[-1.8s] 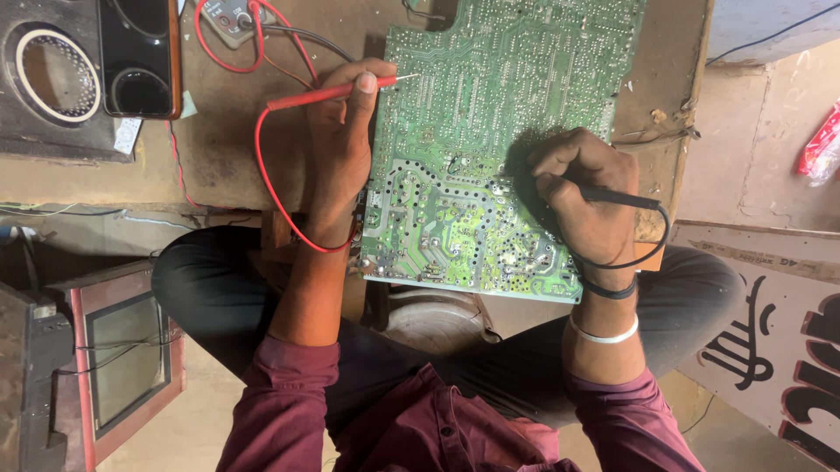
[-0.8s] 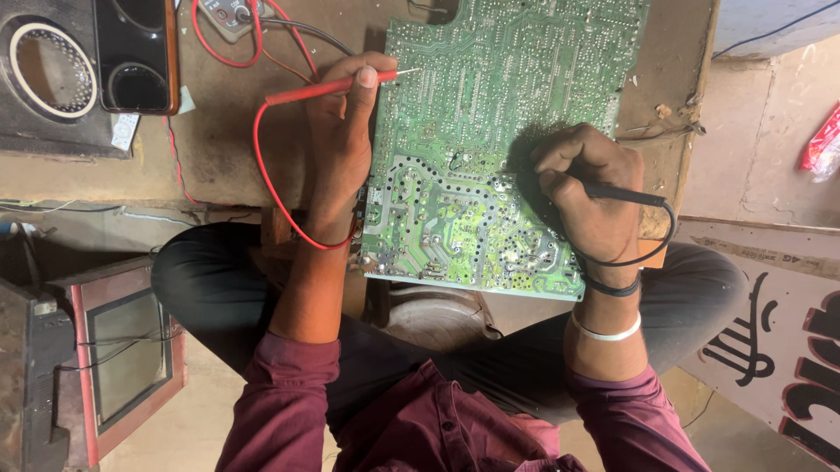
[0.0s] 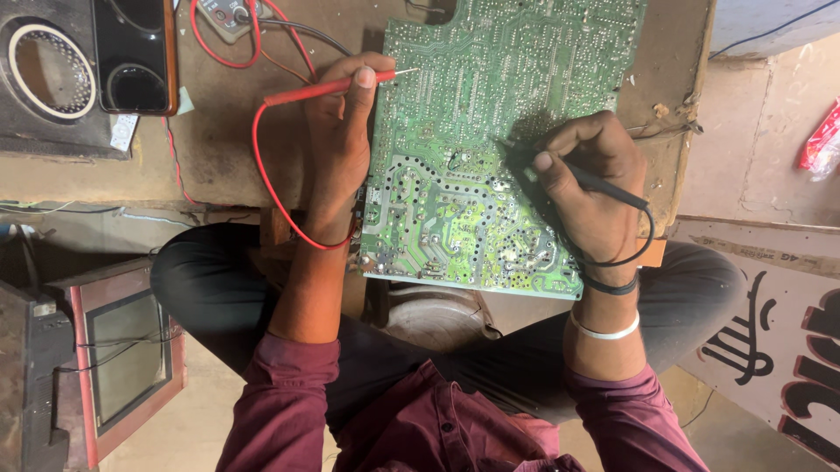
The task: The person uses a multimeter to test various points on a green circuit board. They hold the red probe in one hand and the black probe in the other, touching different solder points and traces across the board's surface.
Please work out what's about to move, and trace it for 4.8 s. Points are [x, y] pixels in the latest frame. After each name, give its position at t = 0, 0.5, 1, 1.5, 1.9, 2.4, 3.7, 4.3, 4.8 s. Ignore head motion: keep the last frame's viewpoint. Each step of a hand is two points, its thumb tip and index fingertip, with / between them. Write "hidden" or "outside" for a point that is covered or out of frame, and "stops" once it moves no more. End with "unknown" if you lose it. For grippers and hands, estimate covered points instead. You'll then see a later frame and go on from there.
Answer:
black multimeter probe: [581, 177] [566, 165] [549, 163] [549, 157] stops
right hand: [536, 155]/[559, 148] [533, 157]/[545, 141] [526, 162]/[530, 139] [524, 157]/[527, 133] [529, 151]/[535, 134] stops

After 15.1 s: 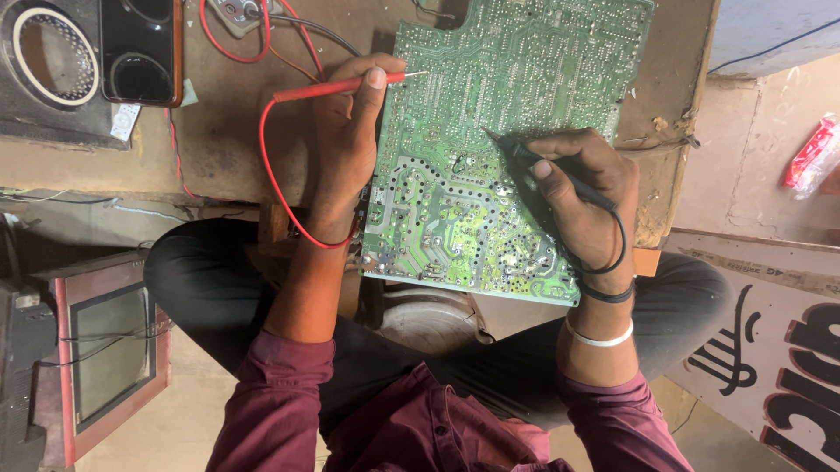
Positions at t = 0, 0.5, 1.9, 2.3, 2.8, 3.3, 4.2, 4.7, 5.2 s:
black multimeter probe: [555, 169] [565, 172] [560, 171] [560, 172] [560, 172] [559, 172] [568, 168] [567, 176] [577, 179]
right hand: [536, 164]/[538, 150] [549, 164]/[548, 150] [544, 161]/[545, 149] [545, 163]/[545, 150] [545, 163]/[545, 150] [543, 162]/[545, 151] [553, 161]/[552, 146] [555, 169]/[550, 153] [559, 181]/[546, 159]

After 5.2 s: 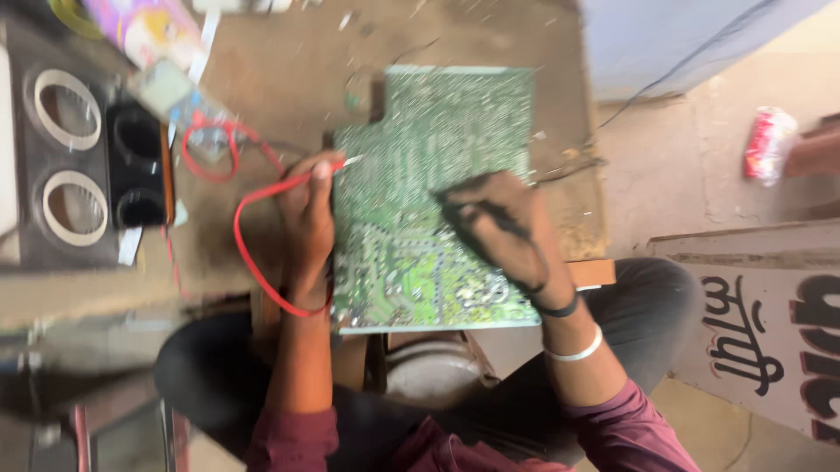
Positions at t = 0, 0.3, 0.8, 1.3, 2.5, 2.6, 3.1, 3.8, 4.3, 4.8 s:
black multimeter probe: [483, 212] [489, 234] [498, 240] [513, 215] [516, 189] [518, 192] [512, 188] stops
red multimeter probe: [298, 181] [295, 183] [302, 161] [315, 171] [290, 183] [288, 186] stops
left hand: [318, 170]/[336, 164] [311, 171]/[326, 163] [323, 148]/[337, 139] [330, 160]/[342, 152] [309, 171]/[325, 164] [309, 172]/[325, 165] stops
right hand: [468, 217]/[457, 204] [470, 234]/[455, 215] [475, 235]/[464, 215] [490, 197]/[462, 173] [479, 178]/[477, 166] [480, 178]/[478, 169] stops

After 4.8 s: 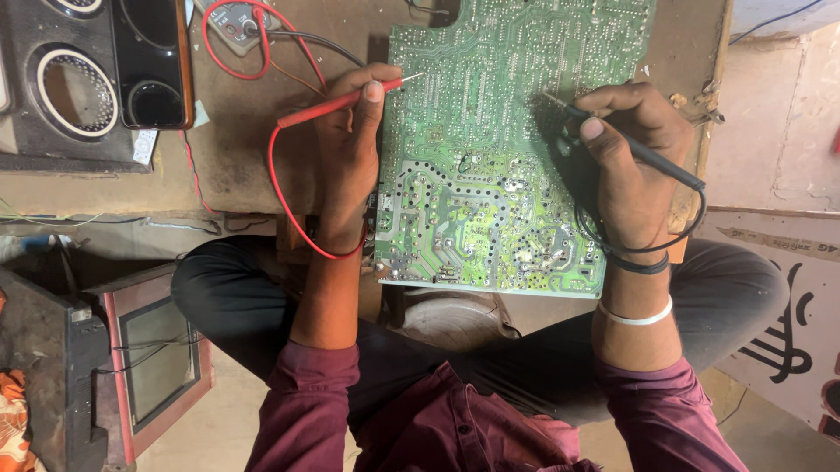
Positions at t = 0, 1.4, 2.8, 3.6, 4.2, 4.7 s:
black multimeter probe: [627, 143] [623, 147] [595, 170] [578, 179] [576, 169] [572, 168]
right hand: [586, 121]/[586, 114] [579, 127]/[580, 123] [547, 159]/[547, 143] [530, 176]/[525, 159] [526, 166]/[526, 144] [520, 164]/[519, 145]

